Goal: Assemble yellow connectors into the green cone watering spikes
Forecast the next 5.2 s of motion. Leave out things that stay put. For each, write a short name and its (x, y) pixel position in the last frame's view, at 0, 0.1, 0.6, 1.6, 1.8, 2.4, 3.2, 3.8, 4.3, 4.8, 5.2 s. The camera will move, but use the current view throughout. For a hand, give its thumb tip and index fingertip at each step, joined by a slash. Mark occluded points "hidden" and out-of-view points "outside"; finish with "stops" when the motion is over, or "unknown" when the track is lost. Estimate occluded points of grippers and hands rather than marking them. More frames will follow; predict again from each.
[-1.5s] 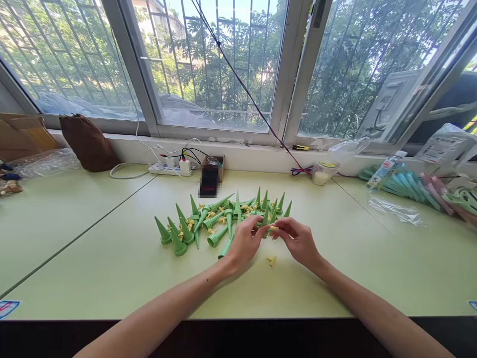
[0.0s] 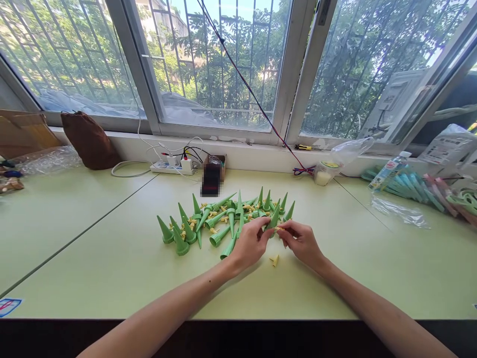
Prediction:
left hand: (273, 229)/(275, 225) (273, 230)/(277, 226) (274, 232)/(278, 229) (274, 234)/(278, 231) (275, 235)/(279, 231) (274, 228)/(272, 226) (276, 234)/(280, 233) (274, 224)/(275, 224) (274, 222)/(270, 232) (275, 223)/(270, 234) (277, 227)/(275, 228)
right hand: (279, 229)/(279, 234) (279, 228)/(280, 236) (281, 226)/(286, 243) (280, 229)/(289, 242) (280, 226)/(287, 242) (281, 227)/(277, 231) (281, 228)/(288, 244) (277, 227)/(277, 231) (279, 229)/(274, 228) (279, 233)/(275, 236) (280, 234)/(277, 237)

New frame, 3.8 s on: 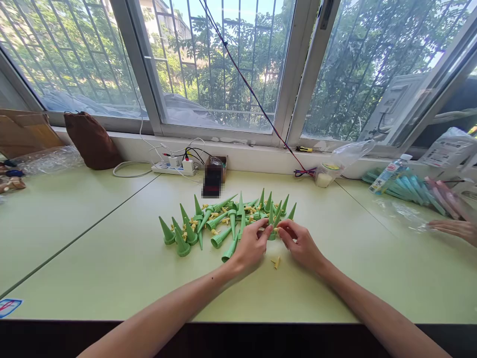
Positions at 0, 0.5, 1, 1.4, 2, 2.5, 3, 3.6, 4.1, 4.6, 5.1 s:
green cone watering spike: (271, 224) (270, 223) (271, 226) (273, 225) (276, 225) (276, 225) (272, 225) (268, 232) (265, 235) stops
small yellow connector: (276, 230) (276, 229) (277, 234) (277, 234) (277, 234) (277, 234) (276, 237) (273, 239) (276, 233) stops
left hand: (275, 226)/(277, 225) (275, 223)/(272, 233) (277, 225)/(272, 236) (278, 229)/(276, 230) (276, 230)/(280, 225) (276, 230)/(279, 227) (272, 231)/(273, 230) (267, 232)/(271, 220) (261, 255)/(255, 252) (253, 258)/(251, 261) (271, 237)/(270, 244)
right hand: (279, 229)/(278, 233) (280, 231)/(275, 229) (280, 234)/(277, 238) (281, 235)/(279, 239) (279, 234)/(282, 243) (279, 232)/(283, 245) (276, 241)/(285, 250) (275, 241)/(279, 249) (279, 232)/(278, 234) (276, 235)/(274, 237) (278, 232)/(276, 238)

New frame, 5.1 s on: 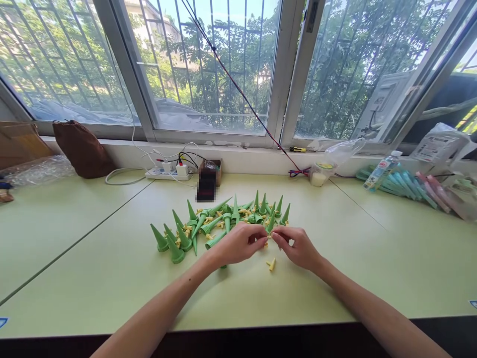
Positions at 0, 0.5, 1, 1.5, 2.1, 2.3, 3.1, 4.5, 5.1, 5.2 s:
green cone watering spike: (260, 238) (260, 238) (260, 238) (261, 237) (263, 233) stops
left hand: (266, 239)/(265, 247) (268, 235)/(269, 240) (260, 223)/(259, 218) (263, 228)/(256, 240) (263, 227)/(257, 238) (263, 228)/(259, 238) (265, 230)/(266, 234) stops
right hand: (273, 235)/(271, 241) (274, 235)/(271, 237) (277, 229)/(276, 231) (277, 233)/(276, 237) (272, 233)/(272, 233) (272, 233)/(272, 233) (272, 233)/(272, 237) (273, 233)/(277, 246) (272, 235)/(273, 244) (271, 236)/(271, 238)

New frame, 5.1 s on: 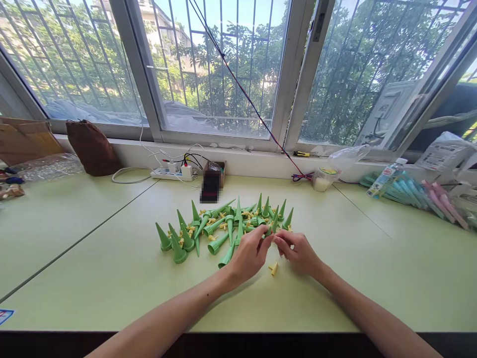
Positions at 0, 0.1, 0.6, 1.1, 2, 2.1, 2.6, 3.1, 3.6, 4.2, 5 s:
right hand: (275, 238)/(276, 248) (274, 239)/(273, 242) (274, 238)/(275, 243) (274, 239)/(275, 243) (274, 239)/(276, 247) (273, 241)/(274, 245) (274, 241)/(286, 253) (274, 242)/(274, 244) (274, 241)/(281, 250) (274, 240)/(279, 252) (274, 242)/(286, 253)

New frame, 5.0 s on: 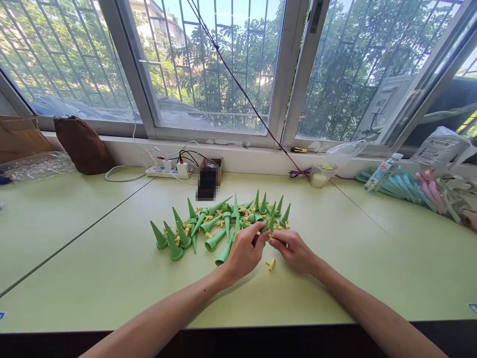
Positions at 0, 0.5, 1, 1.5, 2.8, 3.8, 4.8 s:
green cone watering spike: (224, 254) (224, 254) (224, 254) (224, 254) (224, 254) (226, 252) (256, 214)
small yellow connector: (271, 264) (271, 264) (271, 264) (271, 264) (271, 264) (264, 252) (265, 241)
left hand: (268, 232)/(268, 234) (268, 233)/(267, 236) (268, 233)/(267, 236) (267, 232)/(267, 235) (220, 212)/(221, 198) (227, 258)/(225, 255) (254, 216)/(254, 227)
right hand: (271, 239)/(283, 249) (270, 239)/(282, 251) (270, 240)/(282, 251) (269, 239)/(283, 250) (264, 246)/(268, 253) (265, 259)/(260, 252) (267, 243)/(268, 253)

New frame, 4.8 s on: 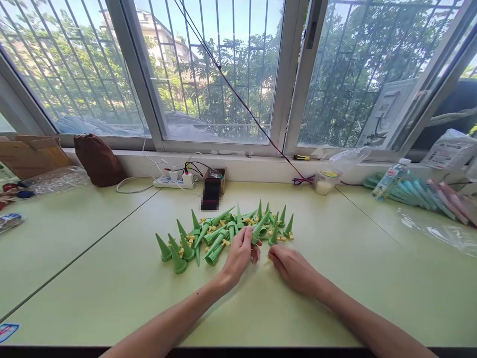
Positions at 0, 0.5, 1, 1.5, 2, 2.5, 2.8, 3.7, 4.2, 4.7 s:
green cone watering spike: (259, 228) (253, 226) (266, 239) (270, 236) (269, 235) (265, 238) (265, 240) (266, 244) (269, 249) (266, 242)
small yellow connector: (269, 256) (268, 259) (270, 250) (272, 245) (273, 244) (273, 244) (273, 245) (273, 247) (276, 251) (275, 243)
left hand: (257, 230)/(257, 241) (249, 225)/(252, 236) (273, 245)/(269, 240) (268, 237)/(268, 245) (271, 242)/(268, 243) (275, 247)/(266, 242) (276, 249)/(269, 242) (279, 252)/(271, 246) (278, 259)/(274, 252) (277, 250)/(269, 247)
right hand: (271, 257)/(272, 268) (271, 251)/(273, 263) (274, 245)/(272, 251) (280, 242)/(278, 245) (279, 243)/(278, 246) (279, 242)/(279, 246) (279, 243)/(278, 247) (278, 245)/(276, 251) (277, 245)/(281, 256) (277, 245)/(276, 239)

